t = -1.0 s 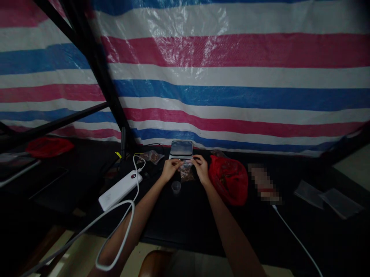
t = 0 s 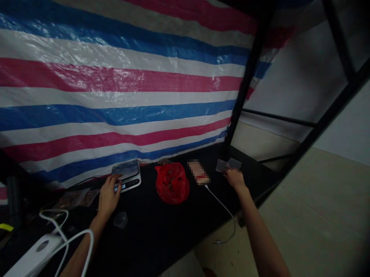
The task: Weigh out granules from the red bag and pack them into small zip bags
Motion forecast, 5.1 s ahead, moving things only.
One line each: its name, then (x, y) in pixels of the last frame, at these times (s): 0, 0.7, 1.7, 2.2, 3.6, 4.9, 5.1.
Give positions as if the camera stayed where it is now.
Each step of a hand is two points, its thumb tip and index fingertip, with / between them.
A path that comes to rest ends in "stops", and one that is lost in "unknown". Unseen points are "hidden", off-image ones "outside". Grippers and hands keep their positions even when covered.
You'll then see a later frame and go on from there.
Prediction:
clear small zip bag: (223, 166) (135, 169) (133, 173) (133, 175) (134, 186) (131, 185) (131, 184)
left hand: (122, 183)/(123, 176) (129, 182)/(131, 182) (130, 182)/(130, 183) (133, 184)/(135, 182) (139, 189)/(135, 176) (135, 186)/(134, 179) (134, 186)/(133, 179)
right hand: (225, 172)/(223, 169) (140, 176)/(135, 175) (133, 181)/(131, 179) (136, 180)/(132, 180) (138, 179)/(135, 180) (134, 182)/(135, 183) (133, 182)/(135, 183)

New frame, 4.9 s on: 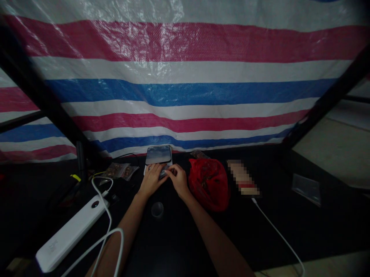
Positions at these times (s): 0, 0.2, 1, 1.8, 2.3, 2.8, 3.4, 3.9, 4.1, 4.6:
clear small zip bag: (163, 170) (163, 169) (158, 153) stops
small clear plastic cup: (157, 209) (157, 209) (157, 209) (155, 212) (213, 225) outside (206, 184) (204, 169) (210, 172) (207, 172)
red plastic bag of granules: (209, 183) (209, 183) (209, 183) (209, 183) (209, 183) (209, 183) (210, 180) (192, 171) (195, 173) (194, 176)
left hand: (167, 175)/(167, 166) (167, 174)/(166, 166) (164, 156)/(161, 147) (93, 228)/(98, 217) unknown
right hand: (167, 170)/(168, 172) (166, 170)/(168, 172) (177, 165)/(174, 165) (154, 237)/(147, 210) (209, 232)/(235, 208) outside (206, 191)/(204, 179) (203, 170)/(204, 163) (208, 172)/(210, 164) (209, 176)/(200, 168)

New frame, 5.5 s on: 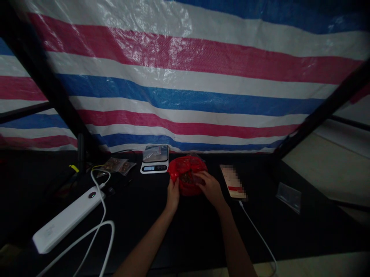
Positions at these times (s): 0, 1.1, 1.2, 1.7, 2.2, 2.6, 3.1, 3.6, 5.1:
clear small zip bag: (155, 153) (155, 153) (155, 153) (156, 152) (158, 152) (177, 180) (179, 183) (178, 182) (156, 154)
small clear plastic cup: (197, 179) (196, 175) (199, 172) (203, 170) (202, 170) (191, 181) (186, 182) (179, 179) (205, 180)
left hand: (180, 177)/(178, 173) (182, 179)/(182, 175) (188, 180)/(188, 175) (165, 153)/(162, 143) (165, 161)/(163, 150) (179, 196)/(183, 178) (180, 196)/(183, 182) (179, 195)/(183, 179) (178, 164)/(171, 151)
right hand: (200, 183)/(194, 174) (192, 179)/(193, 170) (197, 176)/(198, 166) (203, 174)/(204, 164) (200, 174)/(201, 165) (189, 185)/(189, 173) (185, 188)/(181, 175) (182, 182)/(173, 177) (208, 184)/(204, 174)

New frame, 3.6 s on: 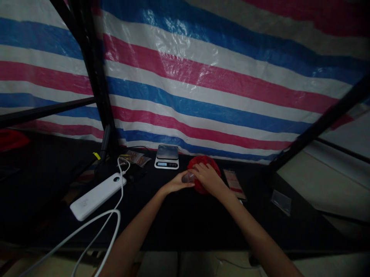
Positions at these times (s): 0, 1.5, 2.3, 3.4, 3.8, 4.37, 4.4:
clear small zip bag: (188, 178) (170, 152) stops
small clear plastic cup: (195, 172) (212, 178) (213, 173) (208, 178) stops
left hand: (194, 185)/(196, 174) (191, 162)/(184, 151) (194, 171)/(193, 164) (197, 167)/(196, 164) stops
right hand: (197, 175)/(189, 170) (215, 182)/(212, 173) (215, 174)/(210, 168) (211, 177)/(209, 173) (208, 178)/(207, 172) stops

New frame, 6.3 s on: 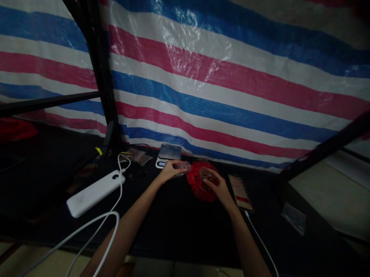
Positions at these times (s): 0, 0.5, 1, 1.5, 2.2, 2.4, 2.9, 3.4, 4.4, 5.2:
clear small zip bag: (182, 167) (181, 167) (184, 169) (175, 158) (170, 150) (170, 150) (170, 150) (170, 150) (171, 150) (185, 172)
small clear plastic cup: (205, 174) (195, 162) (192, 164) (216, 179) (218, 187) (213, 184) (209, 187) (202, 188) (212, 170) (196, 160)
left hand: (185, 170)/(185, 163) (184, 168)/(185, 163) (186, 169)/(186, 164) (180, 157)/(179, 153) (198, 169)/(190, 159) (205, 184)/(196, 168) (200, 177)/(199, 170) (190, 170)/(191, 166) (174, 154)/(175, 143) (186, 172)/(192, 167)
right hand: (205, 178)/(204, 168) (196, 167)/(193, 157) (197, 165)/(188, 160) (214, 182)/(216, 174) (216, 189)/(217, 180) (216, 190)/(213, 180) (210, 191)/(207, 183) (199, 190)/(199, 182) (209, 174)/(210, 165) (199, 165)/(192, 156)

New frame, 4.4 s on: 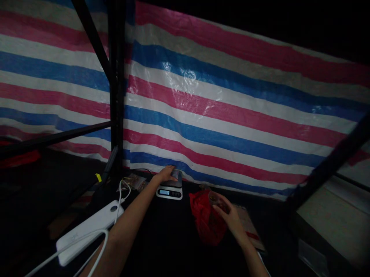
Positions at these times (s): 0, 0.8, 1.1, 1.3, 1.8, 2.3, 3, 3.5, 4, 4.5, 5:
clear small zip bag: (172, 176) (188, 202) (189, 207) (189, 207) (172, 173) (171, 177) stops
small clear plastic cup: (216, 200) (199, 189) (195, 199) (197, 196) (227, 214) (200, 243) (196, 243) stops
left hand: (176, 181)/(177, 169) (190, 203)/(196, 196) (192, 211)/(196, 204) (192, 209)/(195, 201) (174, 177)/(174, 167) (197, 211)/(201, 209) (195, 211)/(197, 213) stops
right hand: (214, 205)/(213, 194) (203, 195)/(195, 185) (202, 201)/(192, 195) (202, 199)/(196, 190) (224, 218)/(227, 209) (199, 258)/(201, 238) (215, 232)/(212, 227) (218, 231)/(214, 225) (218, 228)/(215, 224) (218, 230)/(214, 226) (217, 231)/(213, 225)

